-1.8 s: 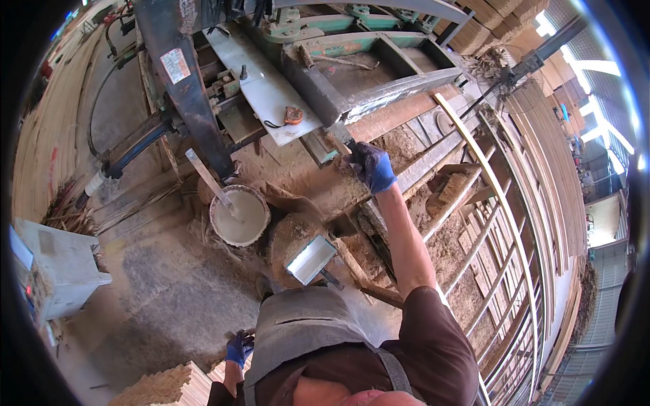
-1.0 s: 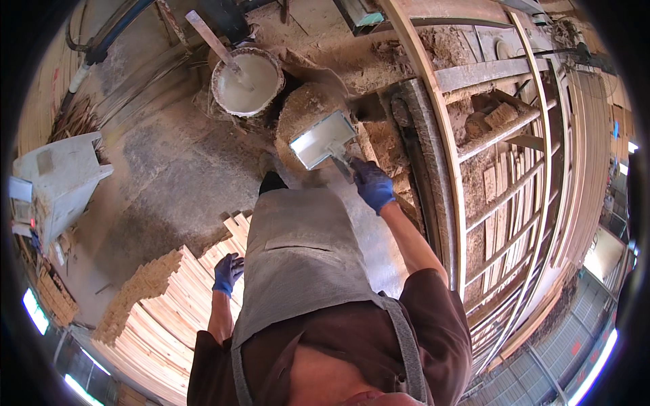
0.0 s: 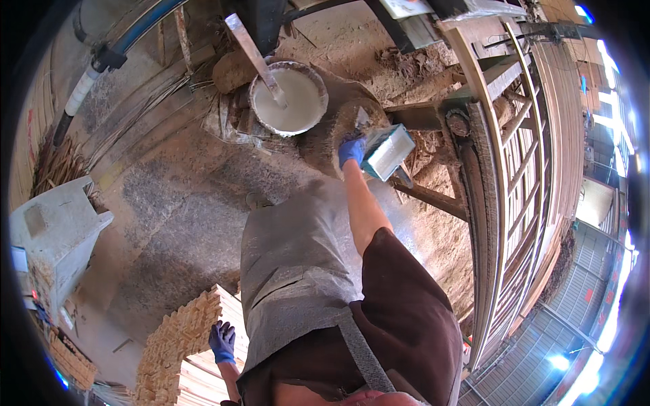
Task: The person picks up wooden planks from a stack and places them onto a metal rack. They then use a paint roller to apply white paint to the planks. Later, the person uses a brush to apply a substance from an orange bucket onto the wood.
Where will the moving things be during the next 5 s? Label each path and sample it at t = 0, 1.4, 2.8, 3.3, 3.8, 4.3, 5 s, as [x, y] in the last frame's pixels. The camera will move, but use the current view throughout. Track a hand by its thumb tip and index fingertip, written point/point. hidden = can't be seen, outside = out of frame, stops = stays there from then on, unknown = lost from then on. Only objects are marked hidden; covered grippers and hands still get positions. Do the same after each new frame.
bundle of long wooden planks: hidden [231, 403] [231, 403] [246, 405] [244, 404] [250, 405] outside
left hand: [212, 324]/[221, 320] [202, 396]/[197, 388] outside outside/[196, 405] outside/[195, 402] outside/[202, 405] outside
right hand: [346, 138]/[356, 137] [162, 397]/[166, 392] outside/[167, 401] [162, 392]/[171, 385] [164, 394]/[173, 386] [169, 395]/[180, 389] [187, 403]/[195, 396]

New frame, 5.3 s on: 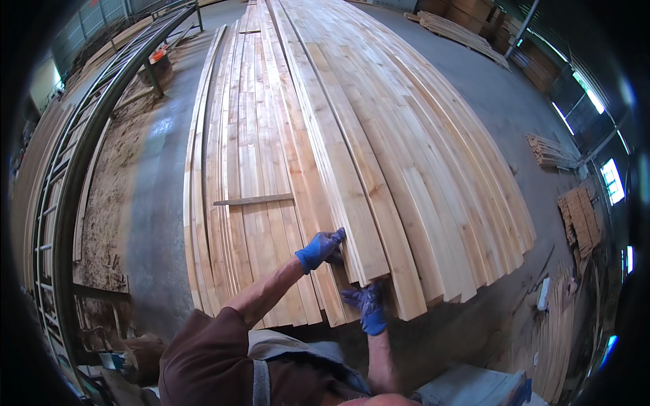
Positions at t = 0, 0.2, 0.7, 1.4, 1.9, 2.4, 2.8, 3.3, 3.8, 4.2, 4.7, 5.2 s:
bundle of long wooden planks: [327, 137] [328, 138] [340, 135] [324, 135] [321, 127] [325, 105] [326, 117] [305, 132] [188, 206] [141, 222] [131, 215] [105, 206]
left hand: [343, 230]/[344, 245] [341, 230]/[342, 246] [349, 233]/[347, 251] [343, 234]/[343, 251] [336, 208]/[347, 224] [342, 198]/[356, 211] [346, 206]/[361, 220] [277, 250]/[314, 254] [176, 315]/[191, 315] [139, 332]/[150, 332] [128, 359]/[138, 363] [84, 299]/[91, 303]
right hand: [379, 284]/[357, 282] [397, 282]/[389, 273] [405, 280]/[401, 271] [388, 285]/[370, 275] [381, 269]/[373, 259] [386, 256]/[378, 249] [394, 272]/[383, 262] [348, 333]/[342, 312] [205, 366]/[202, 355] [160, 376]/[158, 366] [116, 248]/[121, 259] [85, 250]/[85, 253]

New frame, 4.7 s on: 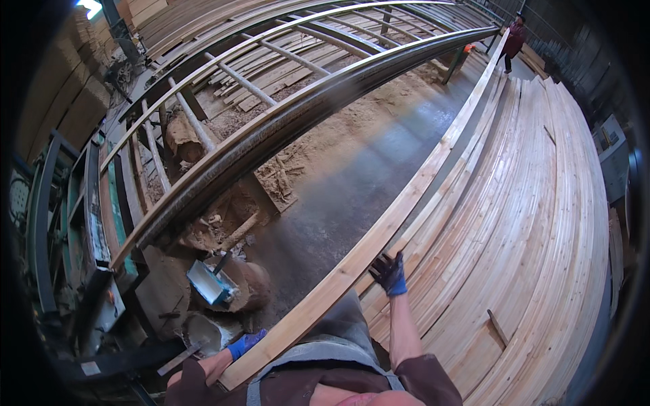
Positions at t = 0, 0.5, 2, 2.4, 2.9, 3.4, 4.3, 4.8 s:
bundle of long wooden planks: [406, 203] [381, 137] [299, 74] [213, 99] [222, 125] [226, 120] [236, 124] [283, 76]
left hand: [264, 332]/[270, 339] [271, 228]/[274, 238] [191, 166]/[193, 174] [202, 93]/[195, 104] [233, 130]/[226, 137] [233, 129]/[226, 134] [236, 135]/[213, 134] [227, 128]/[207, 128]
right hand: [399, 253]/[380, 254] [347, 193]/[335, 187] [230, 88]/[232, 82] [235, 90]/[235, 86] [233, 100]/[238, 99] [236, 100]/[241, 99] [242, 104]/[245, 109] [238, 105]/[241, 99]

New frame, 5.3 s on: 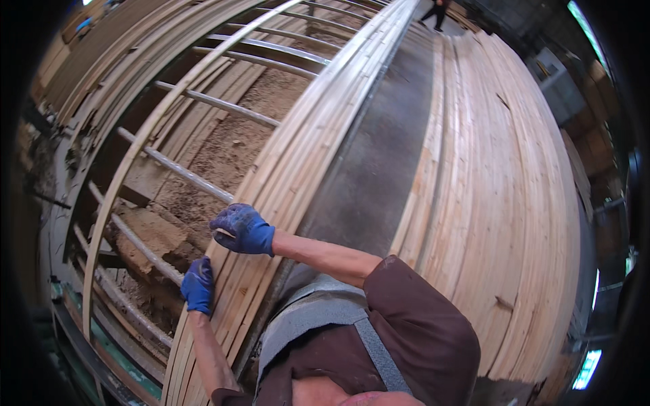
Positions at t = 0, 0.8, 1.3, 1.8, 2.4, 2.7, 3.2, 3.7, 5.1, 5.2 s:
bundle of long wooden planks: [284, 178] [419, 73] stops
bundle of long wooden planks: hidden hidden hidden hidden [518, 322] [518, 322] [518, 322] [521, 323] [523, 309] [525, 307]
left hand: [207, 260]/[206, 265] [202, 252]/[191, 239] [431, 338]/[430, 333] [460, 377]/[456, 373] [469, 364]/[463, 365] [515, 356]/[510, 357] [526, 359]/[518, 360] [526, 359]/[517, 354] [520, 349]/[511, 349] [521, 350]/[514, 348]
right hand: [222, 238]/[222, 231] [382, 351]/[382, 349] [437, 386]/[433, 383] [509, 385]/[505, 383] [518, 388]/[515, 387] [531, 381]/[528, 381] [512, 381]/[505, 380] [515, 379]/[507, 380] [517, 370]/[509, 371] [517, 369]/[509, 371]

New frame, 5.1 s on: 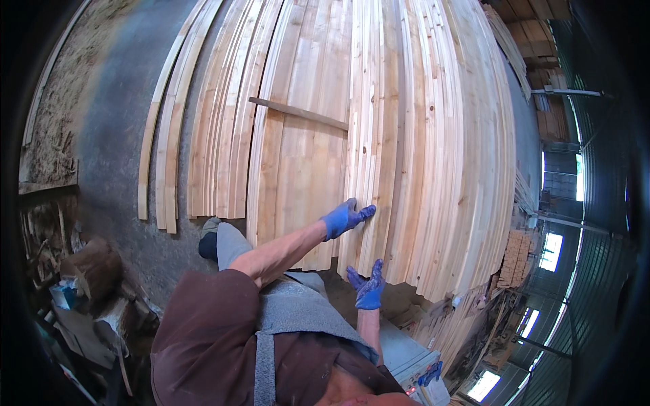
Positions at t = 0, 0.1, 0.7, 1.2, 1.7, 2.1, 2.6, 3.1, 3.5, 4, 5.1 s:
bundle of long wooden planks: [369, 127] [372, 123] [354, 92] [321, 83] [310, 85] [243, 76] [136, 111] [138, 94] [173, 70] [130, 84] [74, 72]
single long wooden plank: hidden hidden hidden [383, 120] [396, 116] [352, 91] [359, 143] [374, 160] [359, 129] [363, 105] hidden
left hand: [371, 210]/[357, 210] [373, 212]/[363, 209] [362, 207]/[359, 205] [306, 183]/[333, 204] [314, 187]/[335, 200] [239, 200]/[257, 207] [129, 225]/[150, 236] [128, 227]/[145, 236] [153, 232]/[169, 240] [122, 252]/[138, 261] [56, 307]/[67, 308]
right hand: [380, 261]/[370, 261] [378, 261]/[368, 260] [353, 251]/[354, 241] [331, 256]/[347, 237] [391, 262]/[418, 246] [351, 257]/[373, 245] [359, 275]/[376, 266] [355, 271]/[375, 262] [346, 269]/[370, 261] [356, 266]/[375, 264] [56, 94]/[47, 112]

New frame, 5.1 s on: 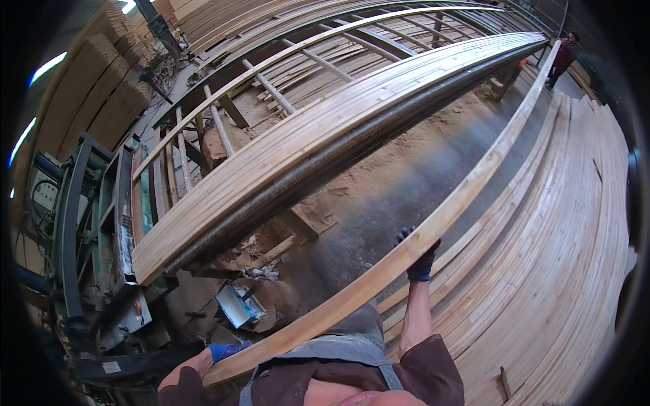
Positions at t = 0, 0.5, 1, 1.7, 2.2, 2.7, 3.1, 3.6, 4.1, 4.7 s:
bundle of long wooden planks: [315, 137] [315, 137] [315, 137] [315, 137] [315, 137] [315, 137] [315, 137] [315, 137] [221, 210] [201, 198]
bundle of long wooden planks: [442, 218] [371, 148] [272, 99] [277, 115] [277, 112] [273, 108] [226, 140] [236, 160] [198, 177] [183, 178]
left hand: [242, 343]/[254, 353] [224, 267]/[231, 265] [155, 175]/[151, 189] [190, 163]/[193, 173] [190, 177]/[198, 179] [196, 165]/[198, 172] [217, 144]/[211, 157] [216, 151]/[211, 159] [193, 218]/[172, 211] [174, 217]/[162, 218]
right hand: [435, 240]/[409, 231] [343, 195]/[348, 177] [253, 123]/[248, 126] [248, 128]/[250, 131] [245, 111]/[247, 130] [245, 114]/[245, 129] [257, 105]/[259, 116] [261, 106]/[269, 109] [225, 127]/[229, 126] [208, 143]/[219, 140]

